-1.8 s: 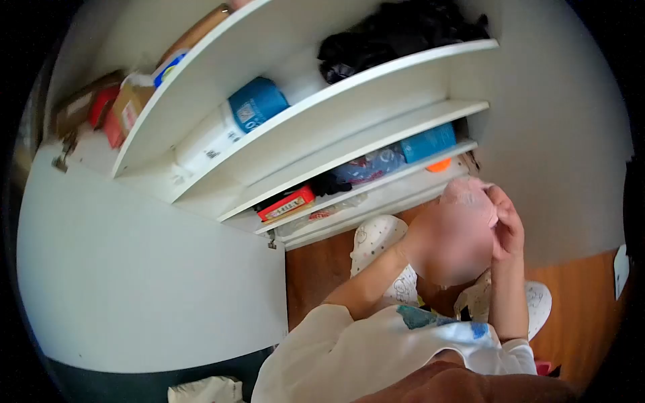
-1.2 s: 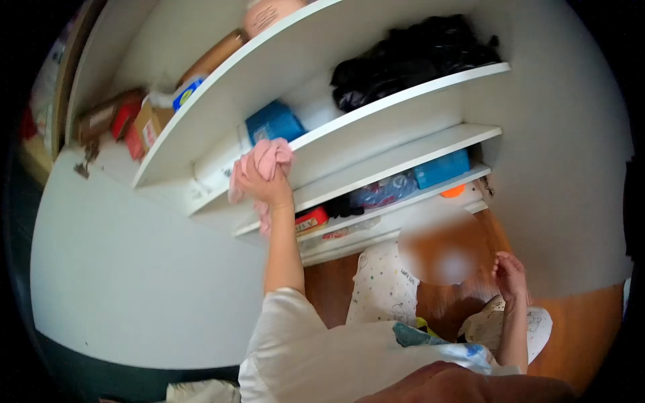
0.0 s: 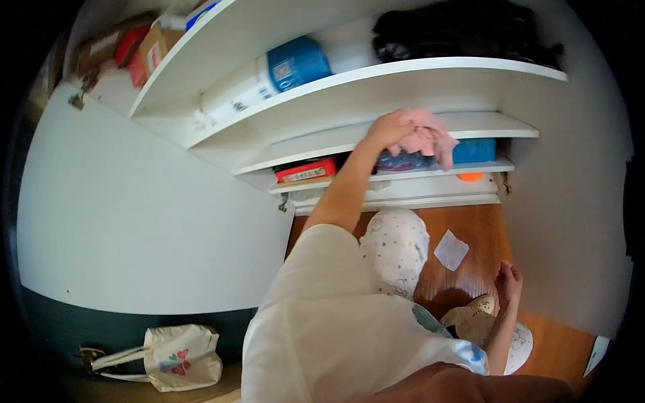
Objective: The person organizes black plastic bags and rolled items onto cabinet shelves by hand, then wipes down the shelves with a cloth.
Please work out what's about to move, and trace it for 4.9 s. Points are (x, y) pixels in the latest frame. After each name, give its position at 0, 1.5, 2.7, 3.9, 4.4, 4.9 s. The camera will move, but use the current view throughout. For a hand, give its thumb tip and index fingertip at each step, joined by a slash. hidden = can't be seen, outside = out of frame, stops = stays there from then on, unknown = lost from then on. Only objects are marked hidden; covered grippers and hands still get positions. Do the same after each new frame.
pink cloth: (425, 136) (248, 141) (291, 132) (328, 121) (396, 112) (466, 109)
left hand: (414, 127)/(405, 117) (245, 149)/(232, 134) (296, 127)/(298, 123) (292, 141)/(285, 142) stops
right hand: (505, 262)/(503, 263) (464, 283)/(465, 284) (374, 127)/(377, 113) (335, 131)/(325, 126) (446, 112)/(446, 107) (480, 125)/(489, 118)

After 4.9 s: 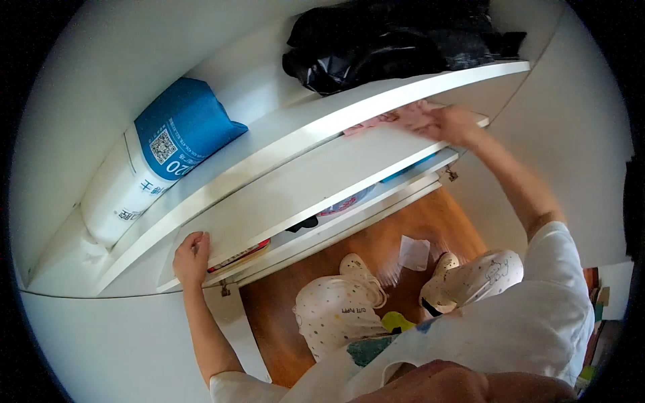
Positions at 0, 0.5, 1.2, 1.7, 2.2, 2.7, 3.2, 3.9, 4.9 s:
pink cloth: (403, 119) (429, 121) (407, 115) (322, 154) (452, 96) (519, 102) (448, 120) (282, 196) (183, 235)
left hand: (205, 236)/(201, 236) (205, 237)/(202, 238) (205, 238)/(201, 240) (203, 236)/(200, 239) (204, 238)/(202, 242) (203, 236)/(200, 241) (204, 237)/(200, 239) (272, 197)/(263, 175) (171, 206)/(166, 201)
right hand: (427, 134)/(430, 121) (479, 123)/(475, 111) (424, 93)/(424, 91) (311, 142)/(312, 147) (483, 97)/(480, 81) (556, 102)/(552, 82) (444, 107)/(436, 98) (324, 146)/(324, 132) (330, 159)/(341, 160)

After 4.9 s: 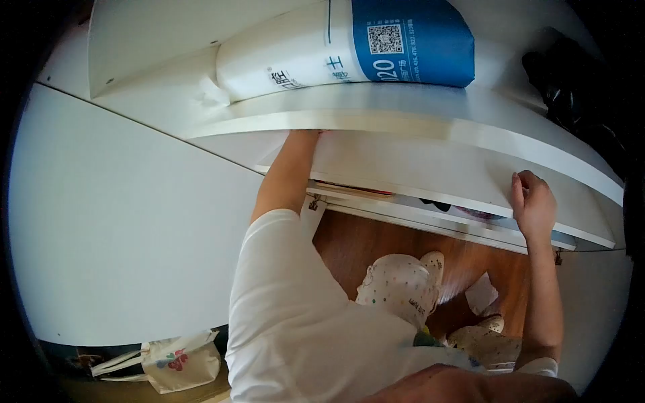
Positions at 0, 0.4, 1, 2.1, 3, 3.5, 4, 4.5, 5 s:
pink cloth: (328, 136) (291, 129) (304, 131) (525, 199) (601, 224) (610, 240) (385, 176) (288, 165) (503, 313)
left hand: (319, 99)/(316, 91) (283, 115)/(275, 106) (291, 117)/(284, 116) (518, 229)/(529, 196) (589, 235)/(604, 226) (598, 253)/(605, 249) (365, 201)/(369, 182) (307, 182)/(282, 169) (490, 322)/(504, 291)
right hand: (517, 176)/(520, 182) (518, 176)/(521, 183) (519, 176)/(522, 182) (562, 242)/(558, 239) (501, 350)/(505, 342) (509, 345)/(514, 336) (500, 344)/(501, 338) (492, 332)/(495, 324) (519, 331)/(520, 314)

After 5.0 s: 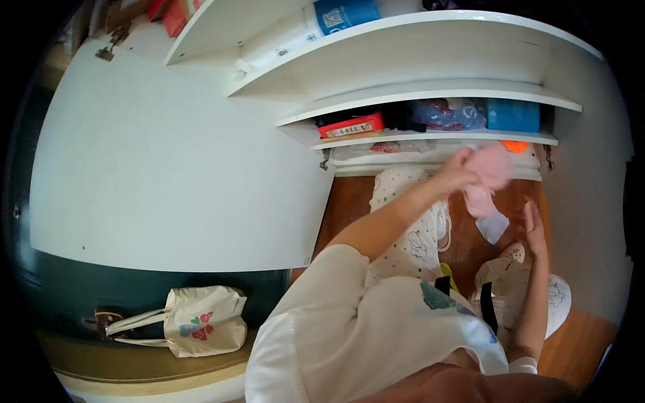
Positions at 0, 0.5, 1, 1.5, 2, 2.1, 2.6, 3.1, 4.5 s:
pink cloth: (488, 173) (470, 178) (286, 121) (289, 103) (294, 104) (299, 97) (320, 98) (378, 88) (223, 44)
left hand: (478, 182)/(480, 156) (443, 152)/(459, 157) (247, 99)/(255, 91) (312, 85)/(305, 75) (317, 93)/(308, 83) (326, 94)/(323, 92) (326, 94)/(324, 92) (386, 87)/(389, 78) (221, 19)/(225, 14)
right hand: (524, 207)/(522, 201) (532, 202)/(518, 209) (485, 94)/(485, 91) (417, 83)/(429, 86) (419, 83)/(430, 85) (419, 82)/(430, 85) (417, 81)/(428, 84) (402, 77)/(418, 66) (494, 245)/(496, 243)

